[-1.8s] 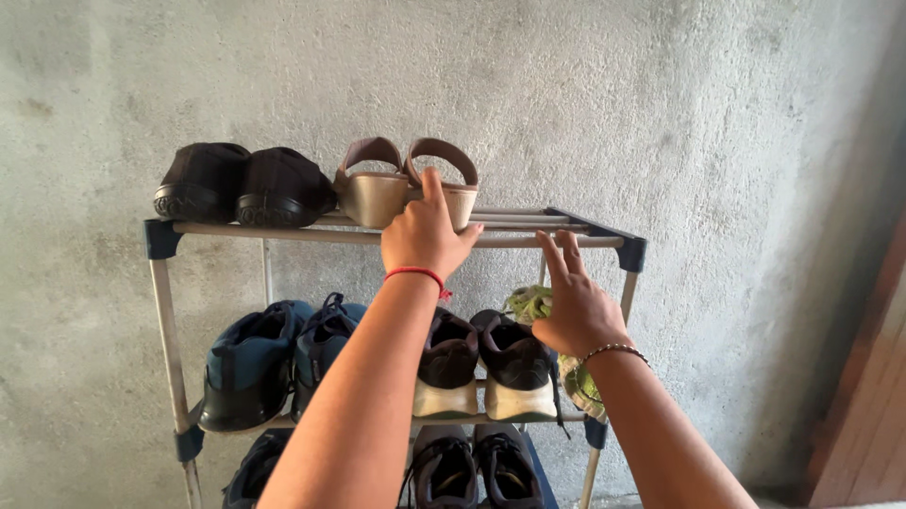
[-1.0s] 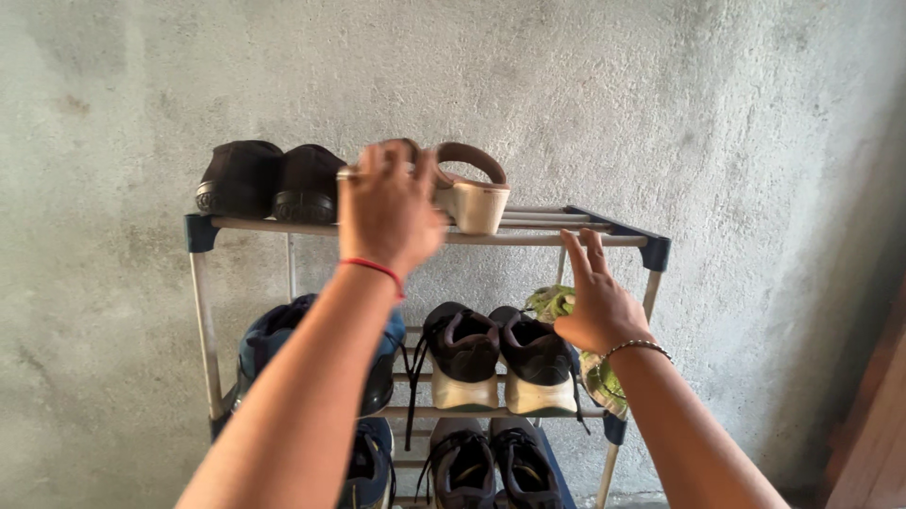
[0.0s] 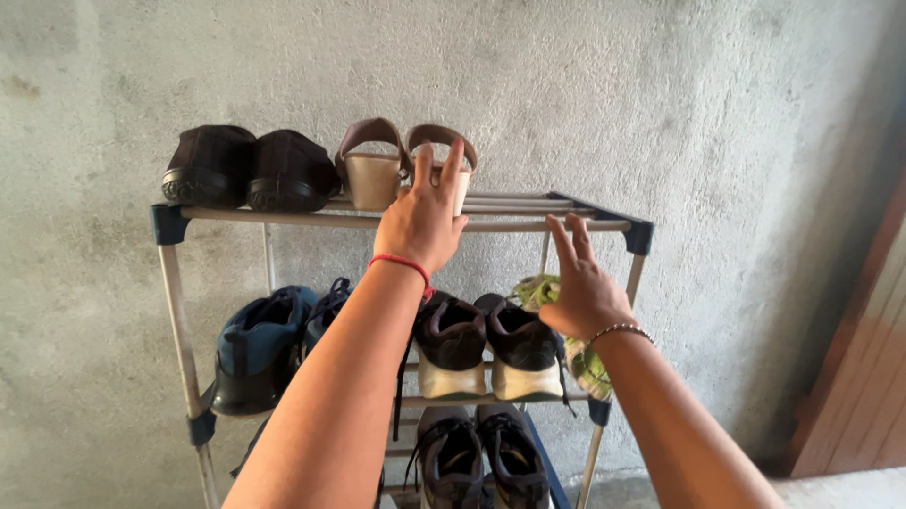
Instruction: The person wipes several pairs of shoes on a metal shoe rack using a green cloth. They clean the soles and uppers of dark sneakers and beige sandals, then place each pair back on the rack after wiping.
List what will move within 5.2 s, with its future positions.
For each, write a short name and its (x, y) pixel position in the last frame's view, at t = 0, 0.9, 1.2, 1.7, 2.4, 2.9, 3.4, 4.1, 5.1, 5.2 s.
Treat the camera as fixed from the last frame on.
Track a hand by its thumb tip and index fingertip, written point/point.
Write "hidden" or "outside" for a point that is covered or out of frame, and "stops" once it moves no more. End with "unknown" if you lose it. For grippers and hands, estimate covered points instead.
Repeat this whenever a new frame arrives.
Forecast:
green cloth: (563, 331) outside outside outside outside outside outside outside outside outside
left hand: (462, 221)/(455, 139) outside outside outside outside outside outside outside outside outside
right hand: (564, 315)/(558, 213) outside outside outside outside outside outside outside outside outside

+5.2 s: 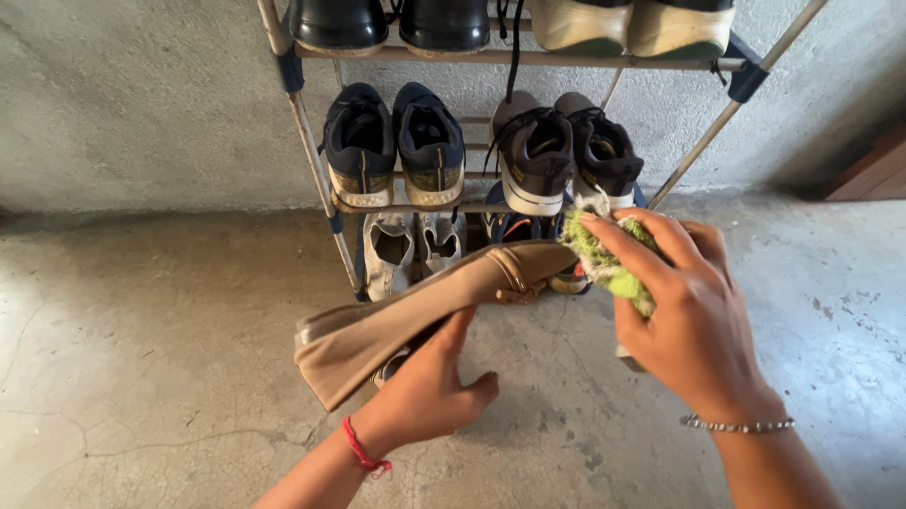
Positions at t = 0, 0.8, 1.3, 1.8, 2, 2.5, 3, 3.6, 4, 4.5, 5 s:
green cloth: (609, 259) (608, 272) (554, 304) (544, 307) (542, 267) (493, 322) (493, 321) (490, 361) (517, 324) (488, 307) (518, 322)
beige ballet flat with bow: (432, 308) (448, 307) (448, 287) (443, 291) (435, 293) (425, 280) (419, 281) (417, 272) (403, 286) (390, 270) (381, 278)
left hand: (495, 383)/(475, 296) (496, 380)/(473, 273) (462, 345)/(460, 264) (451, 336)/(452, 272) (457, 340)/(445, 257) (435, 321)/(425, 269) (424, 313)/(426, 256) (445, 302)/(421, 249) (434, 285)/(447, 290) (429, 282)/(443, 272) (376, 260)/(389, 270)
right hand: (619, 291)/(581, 225) (598, 292)/(563, 264) (563, 327)/(523, 283) (559, 329)/(521, 275) (553, 295)/(541, 225) (515, 352)/(509, 286) (491, 345)/(521, 274) (459, 385)/(504, 313) (494, 367)/(468, 319) (477, 335)/(458, 274) (502, 350)/(514, 282)

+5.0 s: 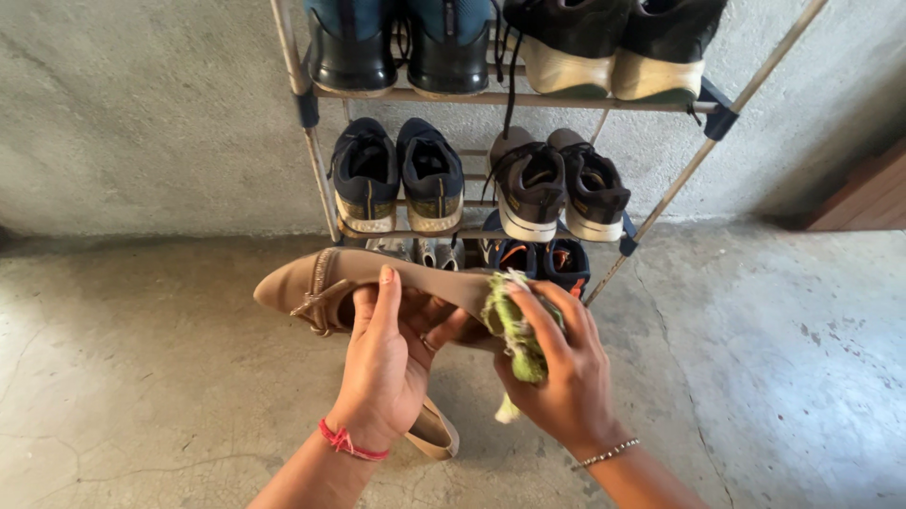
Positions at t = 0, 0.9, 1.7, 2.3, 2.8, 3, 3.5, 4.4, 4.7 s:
green cloth: (517, 332) (501, 313) (504, 361) (526, 341) (536, 349) (556, 348) (552, 350) (569, 305) (611, 326)
beige ballet flat with bow: (389, 291) (454, 295) (438, 304) (430, 285) (428, 281) (433, 285) (429, 329) (458, 304) (513, 249)
left hand: (385, 274)/(397, 283) (459, 300)/(480, 275) (395, 276)/(420, 259) (361, 263)/(401, 243) (337, 254)/(403, 239) (319, 248)/(399, 235) (475, 317)/(484, 352) (412, 272)/(452, 264) (461, 231)/(492, 223)
right hand: (502, 359)/(513, 294) (483, 336)/(511, 267) (512, 376)/(497, 321) (517, 359)/(525, 300) (522, 366)/(541, 310) (534, 387)/(550, 308) (531, 384)/(532, 311) (583, 340)/(558, 275) (641, 340)/(611, 301)

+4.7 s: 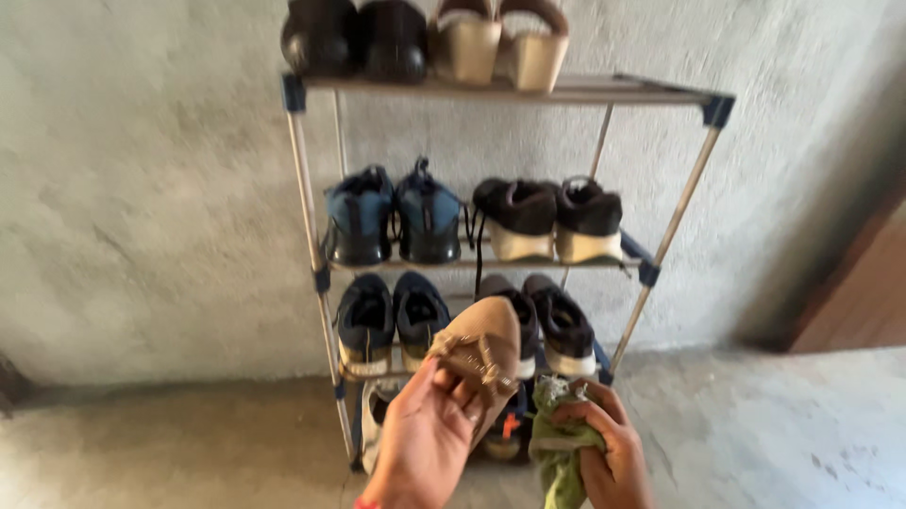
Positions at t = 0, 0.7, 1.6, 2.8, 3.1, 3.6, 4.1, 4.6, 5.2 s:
green cloth: (561, 438) (629, 328) (670, 216) (566, 391) (548, 495) outside outside (529, 443) (547, 423)
beige ballet flat with bow: (467, 375) (628, 236) (628, 52) hidden hidden hidden hidden hidden hidden
beige ballet flat with bow: outside outside outside outside outside (421, 447) (493, 380) (525, 329) (439, 401)
left hand: (426, 361)/(450, 354) (634, 358)/(623, 287) (650, 96)/(638, 57) (506, 391)/(517, 360) outside outside outside/(475, 494) (482, 486)/(495, 421) (438, 402)/(451, 362)
right hand: (588, 452)/(558, 416) (645, 265)/(635, 271) (679, 178)/(686, 170) (570, 414)/(572, 360) (551, 507)/(546, 461) (530, 508)/(528, 466) (522, 468)/(518, 491) (544, 388)/(546, 376) (538, 423)/(562, 364)

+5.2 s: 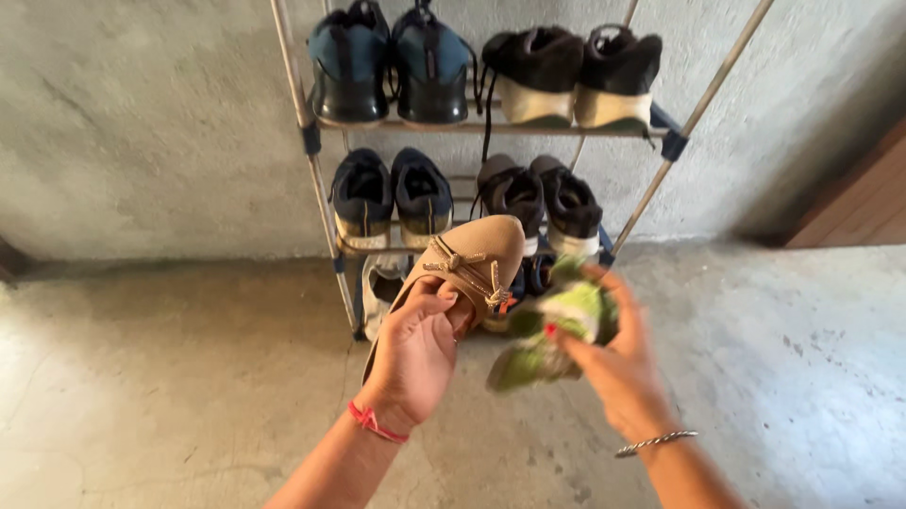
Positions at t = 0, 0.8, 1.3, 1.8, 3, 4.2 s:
green cloth: (559, 328) (542, 313) (520, 318) (510, 315) (520, 286) (491, 317)
beige ballet flat with bow: (450, 290) (428, 349) (421, 340) (416, 343) (416, 321) (408, 314)
left hand: (443, 304)/(457, 262) (497, 384)/(485, 312) (488, 380)/(484, 316) (481, 385)/(478, 310) (442, 358)/(446, 299) (430, 361)/(429, 284)
right hand: (549, 328)/(579, 268) (541, 339)/(519, 306) (529, 345)/(491, 291) (538, 348)/(487, 302) (510, 316)/(480, 311) (504, 336)/(492, 288)

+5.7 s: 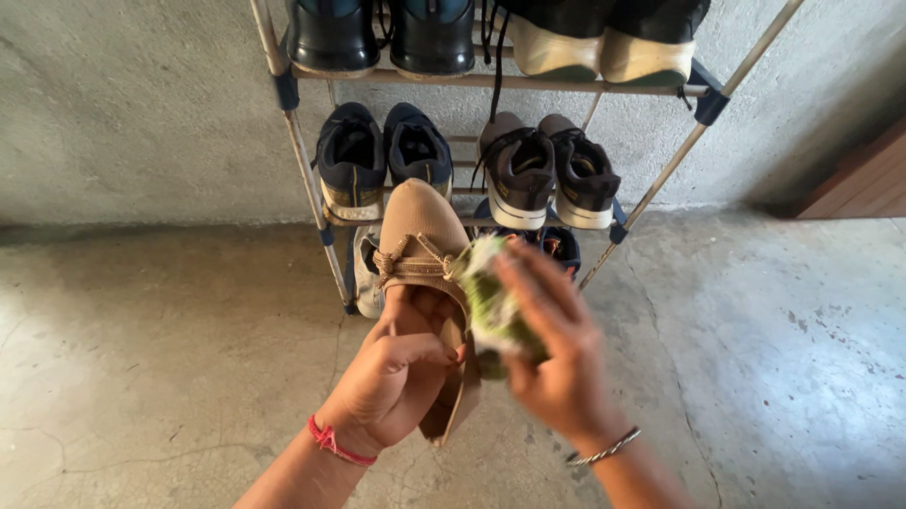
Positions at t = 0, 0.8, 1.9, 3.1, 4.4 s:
green cloth: (495, 300) (484, 313) (458, 372) (470, 345) (459, 305)
beige ballet flat with bow: (428, 300) (415, 294) (403, 302) (396, 271) (386, 273)
left hand: (445, 354)/(444, 255) (422, 340)/(423, 247) (432, 301)/(424, 284) (396, 274)/(398, 232) (452, 339)/(450, 285)
right hand: (509, 321)/(497, 262) (507, 344)/(494, 255) (434, 367)/(461, 312) (498, 379)/(453, 323) (482, 356)/(430, 283)

